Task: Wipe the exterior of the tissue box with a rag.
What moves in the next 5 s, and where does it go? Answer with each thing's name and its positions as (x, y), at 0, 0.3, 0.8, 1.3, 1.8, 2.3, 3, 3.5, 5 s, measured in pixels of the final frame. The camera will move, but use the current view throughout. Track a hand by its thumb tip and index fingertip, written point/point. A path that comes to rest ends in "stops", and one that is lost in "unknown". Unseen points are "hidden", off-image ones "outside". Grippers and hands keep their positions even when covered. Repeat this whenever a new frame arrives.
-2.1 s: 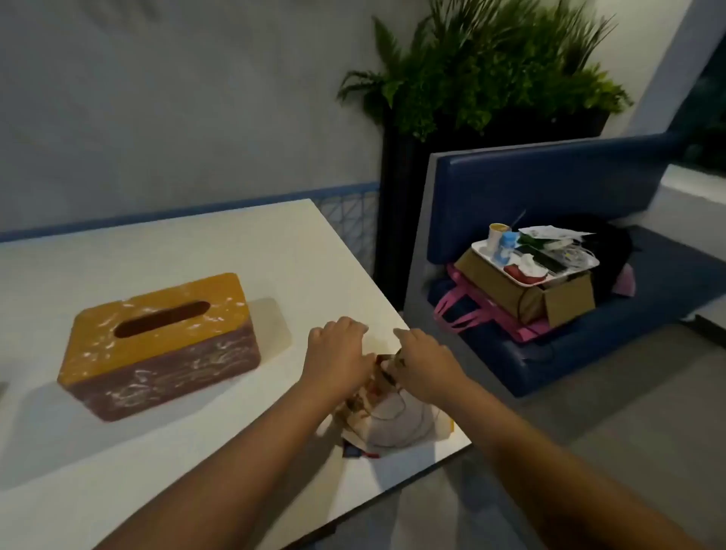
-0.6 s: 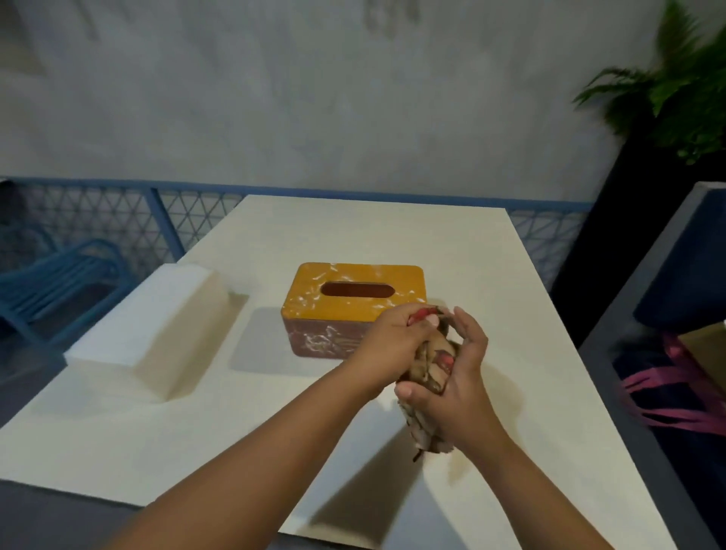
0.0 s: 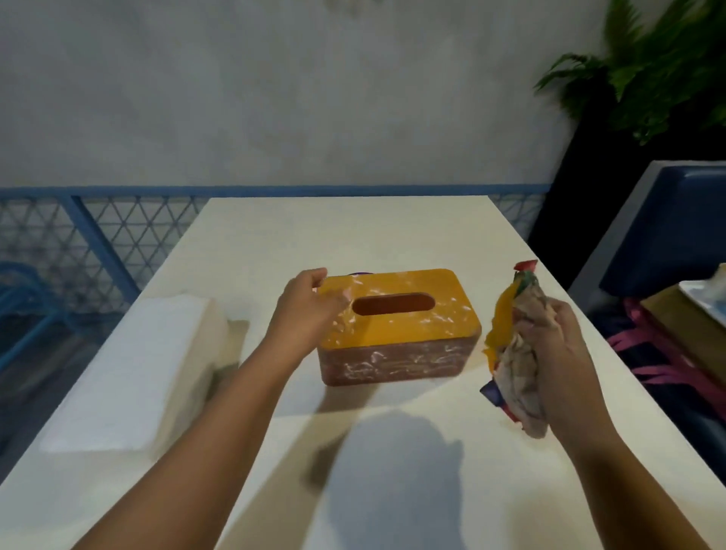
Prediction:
multicolored patterned rag: (518, 349) (458, 315) (448, 321) (453, 327) (450, 326) (431, 335) (459, 337) (429, 309) (426, 297)
left hand: (349, 291)/(328, 270) (361, 296)/(328, 286) (361, 303)/(327, 290) (360, 303)/(334, 290) (360, 303)/(327, 286) stops
right hand: (518, 314)/(518, 301) (457, 298)/(458, 281) (433, 318)/(417, 296) (432, 327)/(422, 313) (404, 330)/(412, 312) (389, 342)/(391, 329) (434, 320)/(433, 298) (390, 293)/(383, 274) (382, 279)/(376, 260)

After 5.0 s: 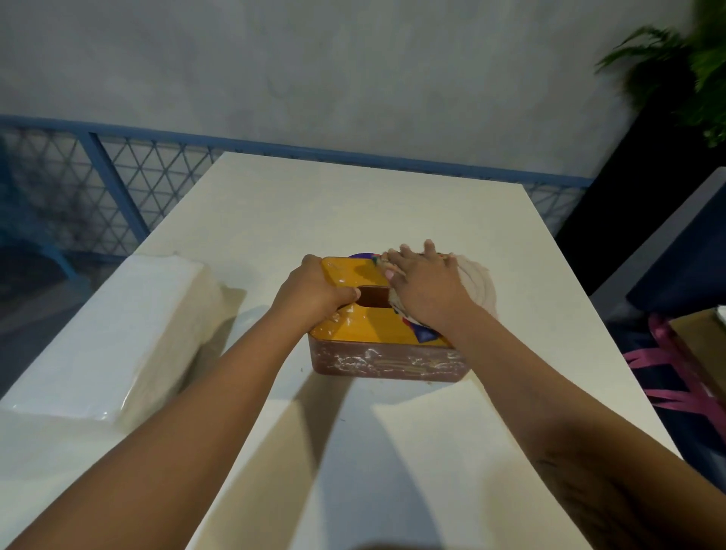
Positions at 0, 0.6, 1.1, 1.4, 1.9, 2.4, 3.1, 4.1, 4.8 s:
brown tissue box with yellow lid: (391, 319) (392, 318) (392, 318) (395, 320) (397, 324) (396, 322) (399, 328) stops
multicolored patterned rag: (437, 294) (436, 290) (443, 293) (402, 288) (390, 289) (408, 279) (463, 341) (375, 348) (353, 348)
left hand: (361, 291)/(326, 267) (363, 290)/(326, 268) (361, 289)/(327, 267) (360, 293)/(343, 278) (353, 293)/(345, 285) (360, 290)/(330, 249) (366, 295)/(339, 261) (373, 295)/(363, 283) (374, 298)/(368, 286)
right hand: (391, 267)/(387, 245) (387, 270)/(384, 245) (404, 272)/(402, 251) (358, 275)/(343, 253) (348, 275)/(328, 258) (373, 278)/(354, 253) (402, 319)/(406, 301) (342, 308)/(364, 306) (316, 332)/(329, 334)

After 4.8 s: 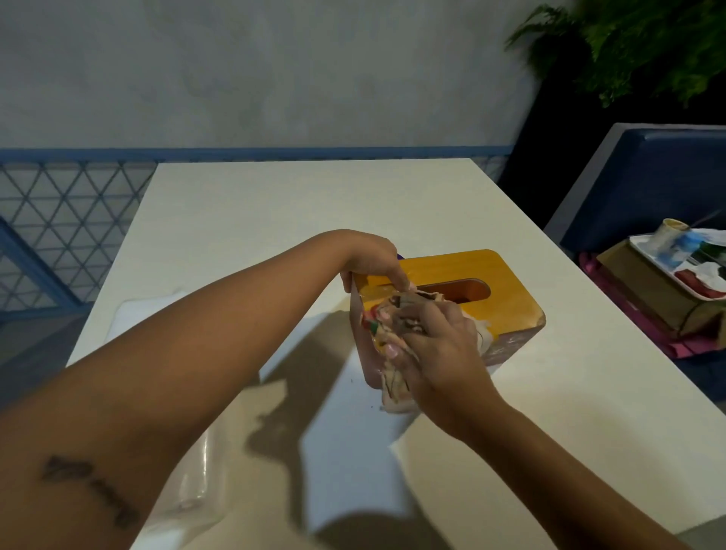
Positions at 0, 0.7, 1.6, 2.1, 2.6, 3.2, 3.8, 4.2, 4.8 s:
multicolored patterned rag: (423, 344) (420, 346) (420, 336) (419, 330) (432, 349) (463, 299) (430, 305) (422, 307) (462, 338)
left hand: (412, 289)/(393, 279) (407, 287)/(397, 278) (391, 253)/(401, 272) (380, 261)/(396, 269) (382, 260)/(395, 265) (372, 250)/(384, 264) (344, 231)/(385, 265) (345, 225)/(384, 256) (379, 245)/(384, 268)
right hand: (388, 337)/(384, 336) (382, 318)/(366, 311) (377, 305)/(380, 283) (368, 300)/(358, 291) (389, 336)/(379, 337) (444, 239)/(434, 264) (380, 272)/(373, 248) (375, 277)/(377, 307) (432, 327)/(417, 322)

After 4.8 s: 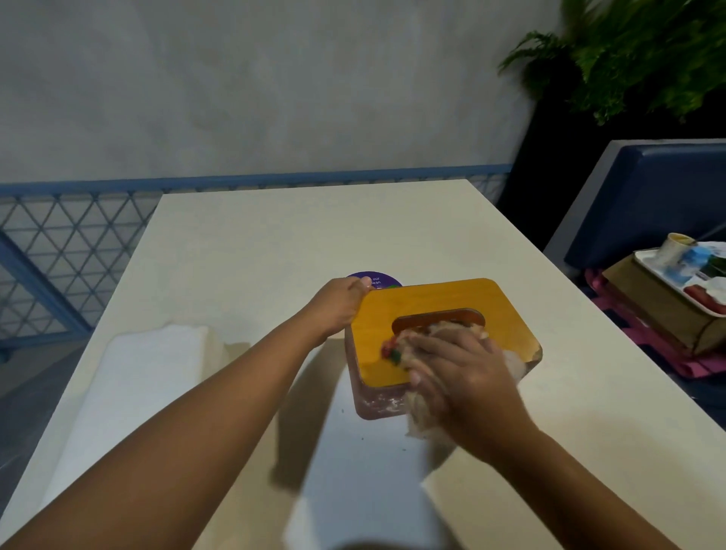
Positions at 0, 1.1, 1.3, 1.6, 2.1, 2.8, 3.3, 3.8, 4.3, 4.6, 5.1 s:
brown tissue box with yellow lid: (439, 346) (437, 347) (435, 345) (435, 348) (436, 346) (440, 346) (452, 345) (464, 340) (459, 340) (441, 334) (418, 327)
multicolored patterned rag: (448, 369) (423, 389) (399, 397) (510, 384) (424, 385) (601, 329) (563, 348) (552, 336) (539, 327) (512, 325) (487, 311)
left hand: (368, 273)/(375, 294) (364, 271)/(374, 291) (365, 271)/(374, 294) (365, 270)/(374, 293) (363, 271)/(371, 293) (355, 306)/(382, 281) (415, 378)/(403, 321) (440, 335)/(423, 321) (408, 293)/(417, 298) (391, 297)/(400, 301) (369, 287)/(367, 301)
right hand: (416, 359)/(404, 352) (390, 380)/(390, 359) (373, 381)/(374, 361) (509, 346)/(500, 335) (378, 389)/(372, 371) (641, 275)/(601, 267) (588, 309)/(544, 303) (568, 296)/(527, 297) (556, 284)/(515, 302) (515, 295)/(512, 255) (481, 266)/(466, 250)

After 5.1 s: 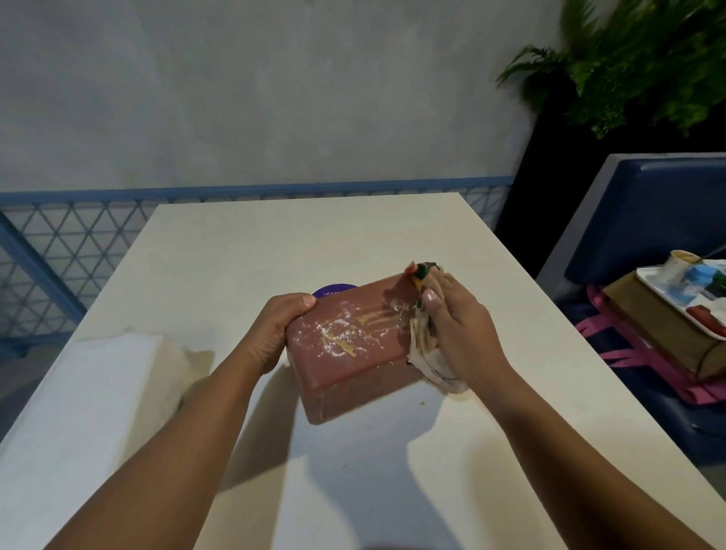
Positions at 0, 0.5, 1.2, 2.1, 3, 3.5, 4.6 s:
multicolored patterned rag: (436, 329) (427, 325) (414, 336) (434, 336) (432, 302) (372, 337) (351, 371)
left hand: (316, 302)/(322, 314) (313, 304)/(322, 318) (314, 304)/(323, 317) (311, 302)/(325, 315) (309, 302)/(323, 318) (305, 294)/(335, 306) (311, 292)/(326, 317)
right hand: (428, 284)/(420, 267) (403, 295)/(394, 279) (379, 327)/(372, 307) (416, 300)/(414, 283) (428, 257)/(415, 254) (322, 320)/(316, 292) (321, 355)/(302, 354)

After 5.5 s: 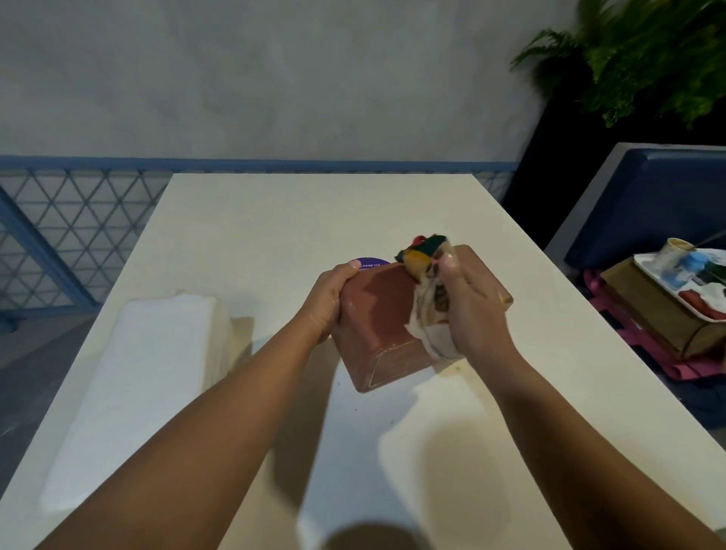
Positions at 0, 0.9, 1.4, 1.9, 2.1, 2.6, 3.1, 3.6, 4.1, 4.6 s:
multicolored patterned rag: (434, 296) (441, 341) (476, 282) (456, 298) (470, 287) (446, 306) (420, 326) (479, 389) (461, 370) (490, 373)
left hand: (356, 261)/(375, 280) (347, 247)/(381, 279) (369, 270)/(375, 281) (369, 270)/(370, 290) (368, 271)/(376, 293) (369, 270)/(367, 293) (368, 274)/(371, 290) (370, 272)/(380, 282) (373, 272)/(385, 284) (369, 271)/(378, 285)
right hand: (443, 251)/(413, 272) (452, 279)/(423, 315) (492, 236)/(464, 261) (456, 247)/(452, 284) (480, 237)/(460, 269) (460, 272)/(440, 304) (425, 288)/(409, 321) (532, 342)/(482, 344) (482, 334)/(466, 333) (527, 340)/(498, 354)

